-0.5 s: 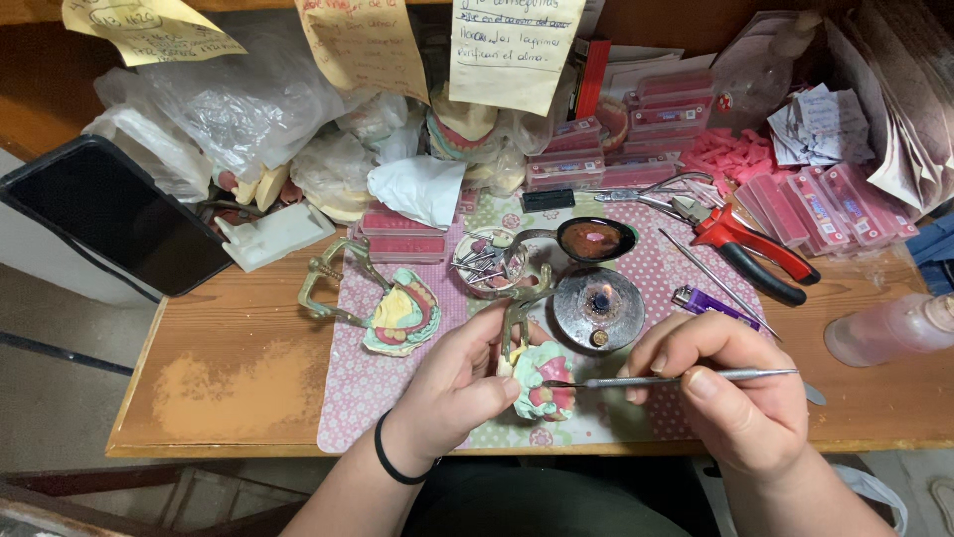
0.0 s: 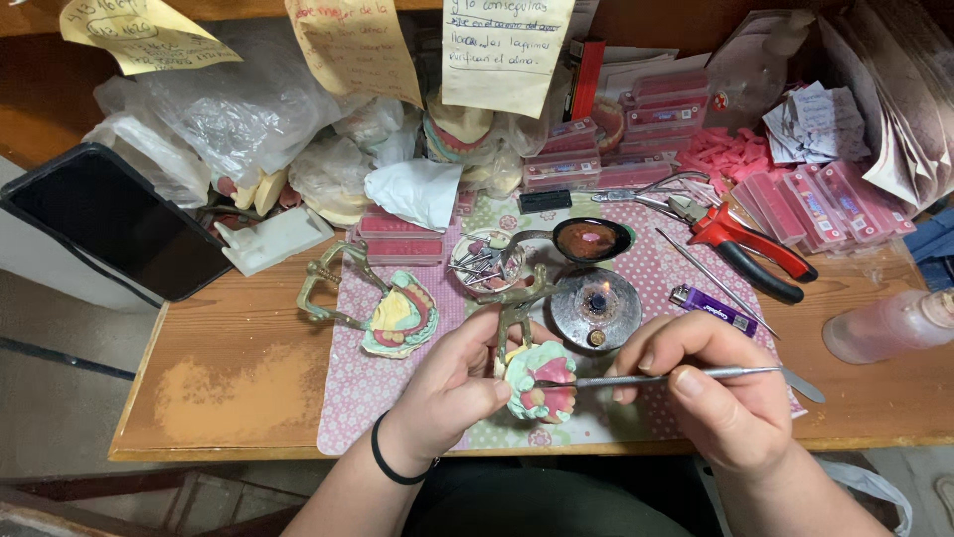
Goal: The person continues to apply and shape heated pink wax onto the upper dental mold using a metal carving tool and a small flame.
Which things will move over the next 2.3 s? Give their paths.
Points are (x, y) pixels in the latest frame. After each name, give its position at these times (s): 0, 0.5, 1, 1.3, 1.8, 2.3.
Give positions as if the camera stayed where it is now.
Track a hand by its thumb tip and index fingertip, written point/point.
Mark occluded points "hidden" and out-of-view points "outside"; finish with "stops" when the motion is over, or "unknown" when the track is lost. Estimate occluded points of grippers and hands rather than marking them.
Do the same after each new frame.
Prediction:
green dental mold with pink wax on metal articulator: (537, 373) (537, 371) (528, 345) stops
metal wax carving tool: (656, 377) (657, 379) (702, 276) (695, 277) (679, 379) (671, 402)
left hand: (518, 388)/(548, 336) (513, 391)/(546, 339) (510, 374)/(471, 266) (516, 372)/(503, 328) (519, 371)/(476, 293) (518, 368)/(475, 298)
right hand: (680, 379)/(652, 373) (682, 381)/(655, 374) (740, 268)/(702, 266) (706, 267)/(681, 263) (705, 392)/(668, 375) (674, 409)/(643, 394)

